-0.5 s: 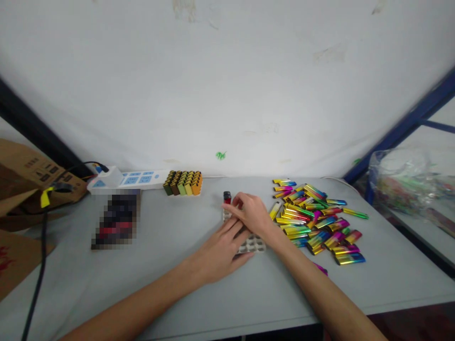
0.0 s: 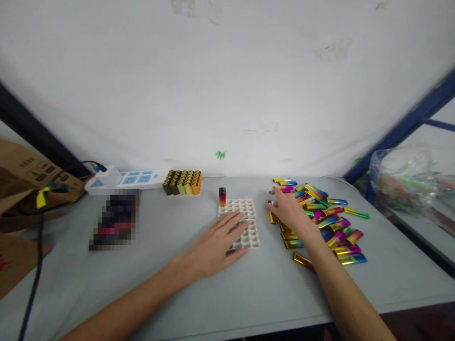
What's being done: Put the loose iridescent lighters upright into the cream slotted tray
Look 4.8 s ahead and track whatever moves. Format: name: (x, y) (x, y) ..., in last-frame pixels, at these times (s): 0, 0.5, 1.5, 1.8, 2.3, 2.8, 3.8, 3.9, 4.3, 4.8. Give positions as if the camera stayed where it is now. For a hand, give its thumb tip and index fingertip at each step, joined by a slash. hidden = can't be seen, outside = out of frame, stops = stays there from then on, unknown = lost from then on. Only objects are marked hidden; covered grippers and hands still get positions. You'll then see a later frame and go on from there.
silver and gold lighter: (272, 211) (257, 199) (242, 199) (242, 199) (237, 201) stops
magenta and gold lighter: hidden hidden hidden hidden (277, 192) (275, 193) (252, 195) (249, 199) (246, 199) (242, 199)
left hand: (245, 250)/(250, 225) (245, 251)/(250, 226) (251, 263)/(256, 236) (251, 262)/(257, 236) (251, 262)/(257, 236) (249, 259)/(255, 233) stops
right hand: (267, 205)/(270, 196) (253, 193)/(256, 199) (241, 199)/(240, 198) (242, 199)/(242, 196) (236, 205)/(234, 198) (281, 196)/(272, 190) (251, 194)/(253, 195) (248, 196)/(249, 197) (243, 200)/(244, 199) (245, 201)/(245, 193)

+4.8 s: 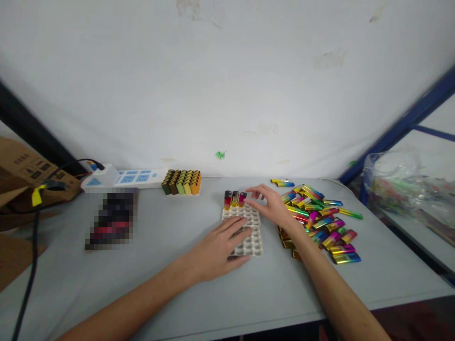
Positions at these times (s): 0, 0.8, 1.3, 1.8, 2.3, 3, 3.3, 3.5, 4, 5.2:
silver and gold lighter: (277, 181) (277, 181) (277, 181) (277, 181) (277, 181) (278, 181) (273, 187) (265, 193) (256, 195) (253, 195)
right hand: (244, 201)/(244, 193) (241, 199)/(245, 195) (234, 202)/(243, 202) (232, 201)/(243, 202) (233, 205)/(243, 202) (288, 184)/(277, 178) (279, 191)/(271, 187) (268, 198)/(267, 196) (256, 193)/(257, 194) (250, 196)/(251, 196)

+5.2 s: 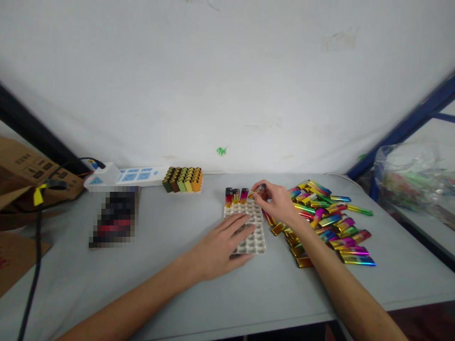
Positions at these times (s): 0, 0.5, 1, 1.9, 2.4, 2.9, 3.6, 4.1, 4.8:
right hand: (253, 193)/(253, 193) (255, 195)/(250, 193) (252, 201)/(249, 201) (266, 196)/(267, 192) (261, 191)/(261, 186) (260, 191)/(254, 185) (261, 191)/(254, 186) (260, 189)/(255, 184) (260, 207)/(259, 191)

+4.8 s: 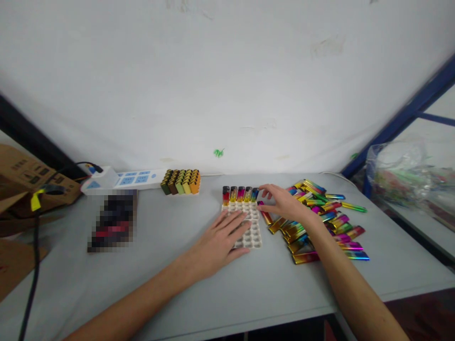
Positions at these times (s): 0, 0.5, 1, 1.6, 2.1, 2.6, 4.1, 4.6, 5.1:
magenta and gold lighter: (265, 212) (267, 199) (250, 195) (237, 201) stops
blue and gold lighter: hidden hidden hidden hidden hidden hidden (278, 183) (267, 185) (260, 190)
right hand: (257, 207)/(256, 191) (262, 199)/(261, 198) (250, 196)/(251, 187) (238, 201)/(232, 196) (238, 200)/(233, 188) (284, 187)/(287, 180) (269, 181)/(269, 185) (264, 187)/(260, 178) (260, 193)/(262, 178)

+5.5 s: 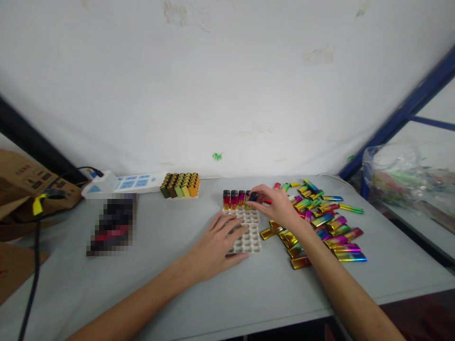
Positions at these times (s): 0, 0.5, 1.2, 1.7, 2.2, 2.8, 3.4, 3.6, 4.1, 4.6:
blue and gold lighter: (252, 199) (242, 200) stops
red and gold lighter: (276, 188) (276, 188) (276, 188) (276, 190) (269, 195) (269, 184) (263, 189) (259, 194) (253, 199) (249, 200)
right hand: (247, 203)/(250, 196) (241, 206)/(236, 195) (244, 200)/(246, 187) (269, 192)/(267, 189) (273, 197)/(272, 194) (267, 183)/(271, 181) (261, 187)/(264, 179) (257, 192)/(261, 184) (243, 200)/(257, 200) (243, 199)/(255, 199)

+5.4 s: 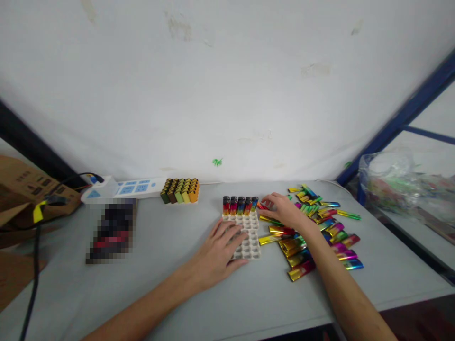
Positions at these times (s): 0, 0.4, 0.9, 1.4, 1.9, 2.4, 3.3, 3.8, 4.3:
red and gold lighter: (264, 206) (264, 198) (263, 194) (259, 203) (256, 204) (255, 205) (251, 206) stops
green and gold lighter: (269, 220) (269, 220) (269, 220) (269, 220) (269, 220) (269, 220) (269, 220) (268, 215) (262, 207)
right hand: (259, 209)/(261, 204) (263, 199)/(262, 198) (264, 197)/(265, 187) (258, 205)/(258, 197) (250, 206)/(257, 202) (254, 208)/(259, 200) (254, 215)/(258, 213) (263, 217)/(266, 213) (257, 201)/(254, 194)

